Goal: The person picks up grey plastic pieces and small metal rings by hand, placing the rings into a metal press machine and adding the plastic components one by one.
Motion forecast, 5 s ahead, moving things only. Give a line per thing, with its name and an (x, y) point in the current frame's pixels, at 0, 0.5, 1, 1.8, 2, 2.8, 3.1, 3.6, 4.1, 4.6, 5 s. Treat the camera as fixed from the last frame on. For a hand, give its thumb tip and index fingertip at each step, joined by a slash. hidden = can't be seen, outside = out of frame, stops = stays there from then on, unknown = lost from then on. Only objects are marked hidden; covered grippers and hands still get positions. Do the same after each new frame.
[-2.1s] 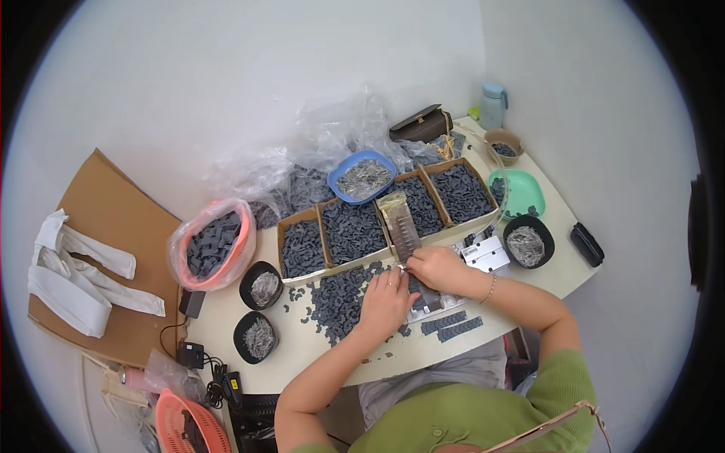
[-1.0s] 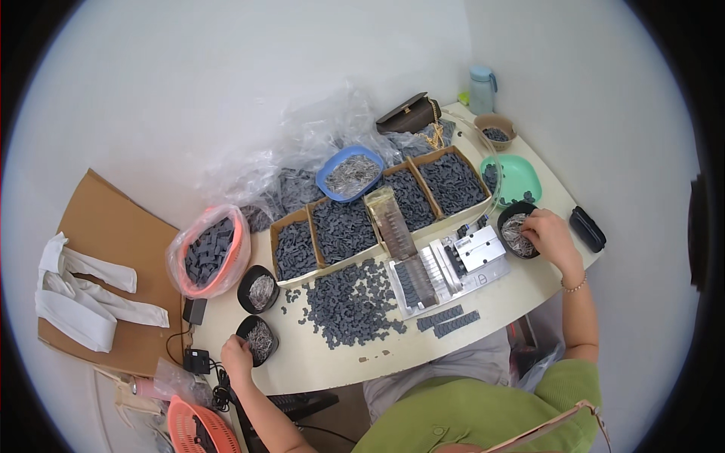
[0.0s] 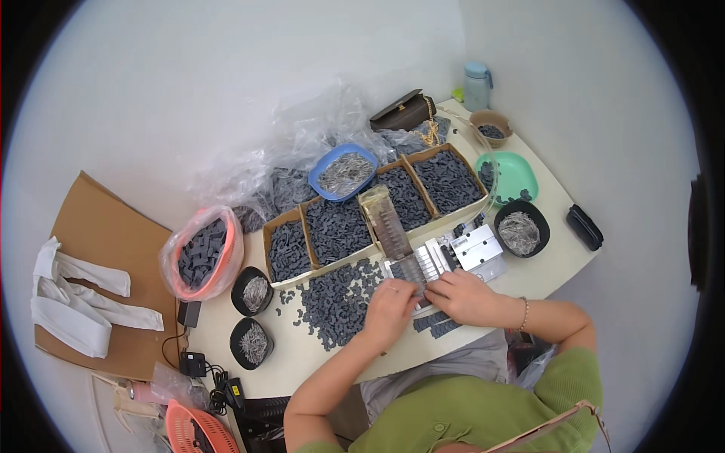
left hand: (412, 296)/(410, 289) (256, 293)/(253, 292) (249, 290)/(244, 288) (410, 297)/(418, 287) (412, 302)/(420, 287) (424, 303)/(400, 266) (427, 302)/(405, 264) (427, 303)/(405, 265) (430, 315)/(413, 275) (426, 319)/(410, 280) (420, 327)/(403, 289)
right hand: (442, 304)/(433, 293) (419, 263)/(415, 257) (353, 188)/(355, 182) (370, 191)/(373, 191) (408, 260)/(408, 253) (428, 280)/(416, 264) (428, 277)/(414, 261) (434, 289)/(422, 268) (434, 283)/(417, 265) (430, 283)/(415, 267) (416, 280)/(417, 271)

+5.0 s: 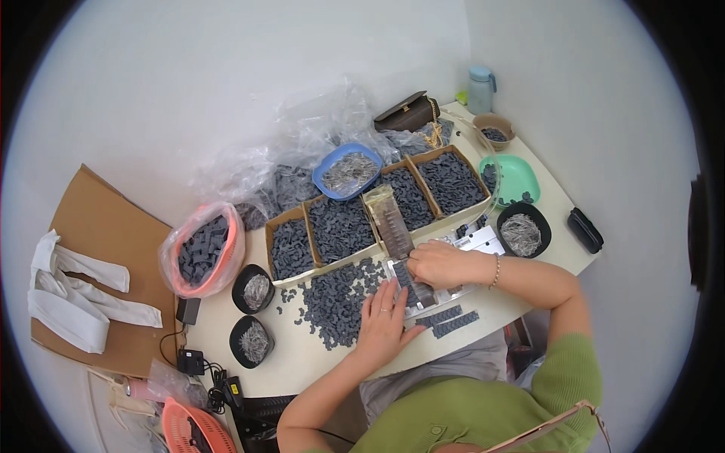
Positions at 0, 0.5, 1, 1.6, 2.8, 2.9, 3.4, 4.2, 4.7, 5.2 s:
hinged metal press lid with taped end: (389, 221) (389, 221) (389, 221) (389, 221) (389, 221) (389, 221) (413, 280) (405, 257) (389, 222) (389, 222)
left hand: (421, 327)/(404, 289) (420, 324)/(401, 285) (426, 322)/(408, 283) (438, 332)/(427, 293) (393, 296)/(408, 272) (410, 320)/(408, 284) (388, 308)/(371, 277) (402, 319)/(400, 300) (403, 299)/(401, 295) (214, 235)/(208, 229)
right hand: (417, 280)/(418, 272) (406, 263)/(410, 259) (416, 270)/(416, 267) (381, 197)/(378, 193) (394, 221)/(397, 213) (378, 189)/(377, 177) (423, 293)/(417, 284) (417, 249)/(411, 232) (446, 178)/(442, 173) (453, 179)/(450, 177)

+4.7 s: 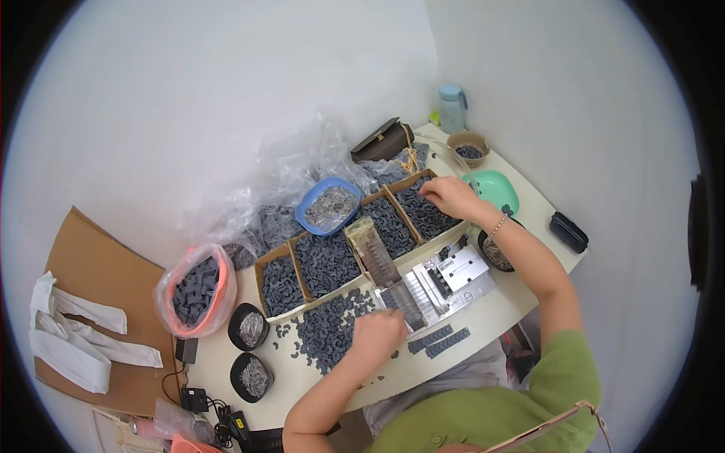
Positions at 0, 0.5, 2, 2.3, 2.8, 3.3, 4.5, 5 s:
left hand: (394, 324)/(392, 321) (206, 276)/(200, 270) (374, 333)/(377, 325) (338, 274)/(336, 269) (365, 293)/(363, 288) (399, 324)/(398, 318) (378, 319)/(378, 315) (394, 341)/(396, 324)
right hand: (425, 202)/(420, 197) (432, 202)/(428, 200) (415, 338)/(406, 329) (417, 321)/(408, 315) (397, 236)/(393, 236) (411, 304)/(401, 304) (419, 326)/(406, 323) (367, 313)/(360, 313)

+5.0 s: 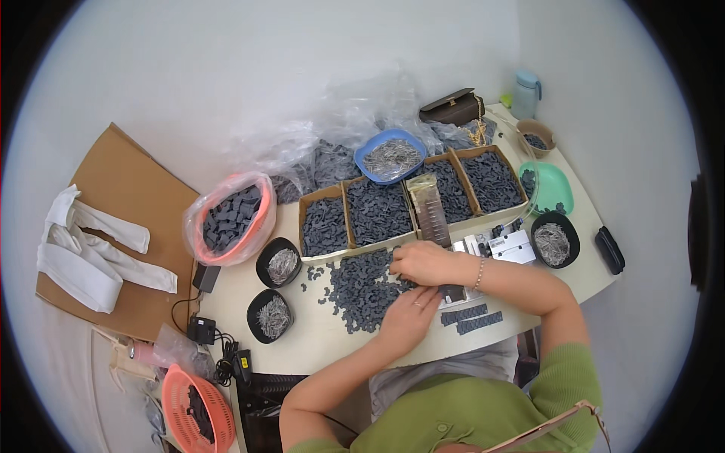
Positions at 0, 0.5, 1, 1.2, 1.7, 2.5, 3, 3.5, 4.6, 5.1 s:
left hand: (427, 309)/(434, 291) (387, 280)/(389, 273) (421, 272)/(421, 267) (427, 269)/(427, 265) (428, 291)/(425, 283) (384, 262)/(385, 260) (397, 281)/(395, 276) (421, 262)/(424, 258) (272, 306)/(269, 304) (262, 307)/(259, 306)
right hand: (406, 274)/(398, 272) (410, 283)/(404, 277) (441, 281)/(439, 272) (442, 292)/(442, 279) (401, 266)/(396, 262) (445, 282)/(435, 273) (541, 181)/(538, 173) (544, 190)/(542, 184) (487, 248)/(479, 239) (546, 246)/(547, 242)

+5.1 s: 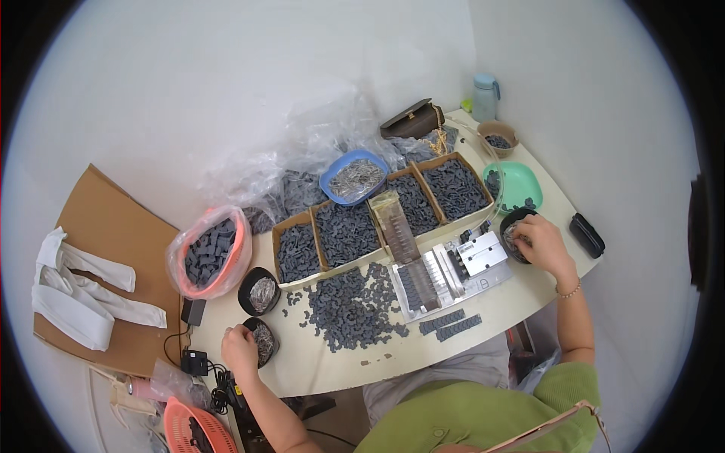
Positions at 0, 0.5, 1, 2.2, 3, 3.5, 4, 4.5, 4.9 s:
left hand: (248, 335)/(246, 335) (346, 316)/(347, 312) (422, 313)/(423, 301) (266, 302)/(264, 299) (333, 287)/(331, 287) (420, 297)/(419, 290) (430, 316)/(421, 291) (418, 312)/(410, 287) (418, 307)/(399, 273)
right hand: (519, 243)/(520, 239) (507, 241)/(505, 234) (439, 297)/(434, 292) (401, 227)/(404, 221) (367, 182)/(369, 179) (362, 187)/(362, 180) (363, 185)/(362, 183) (373, 182)/(374, 180) (423, 276)/(421, 271)

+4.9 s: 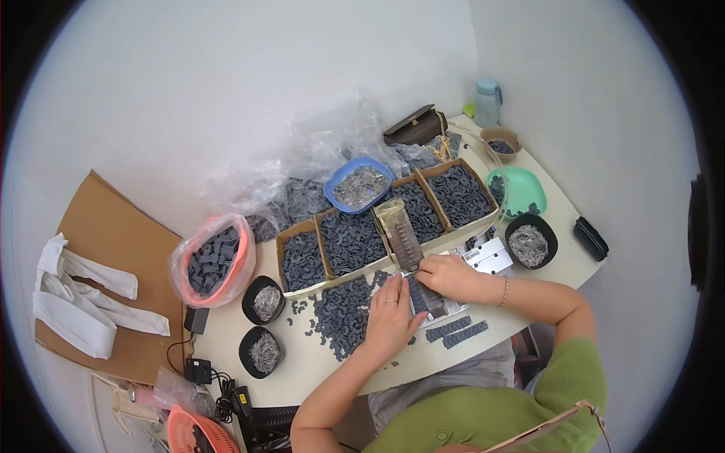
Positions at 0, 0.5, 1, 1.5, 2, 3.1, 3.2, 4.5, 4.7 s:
left hand: (423, 314)/(404, 281) (431, 309)/(413, 276) (438, 320)/(428, 289) (417, 320)/(424, 291) (424, 321)/(416, 291) (432, 326)/(415, 291) (427, 316)/(409, 282) (419, 322)/(416, 307) (420, 320)/(416, 317)
right hand: (428, 283)/(425, 278) (438, 293)/(429, 278) (439, 288)/(427, 274) (439, 292)/(426, 276) (444, 305)/(431, 281) (389, 195)/(389, 183) (390, 206)/(389, 191) (405, 233)/(401, 208) (413, 210)/(406, 195)

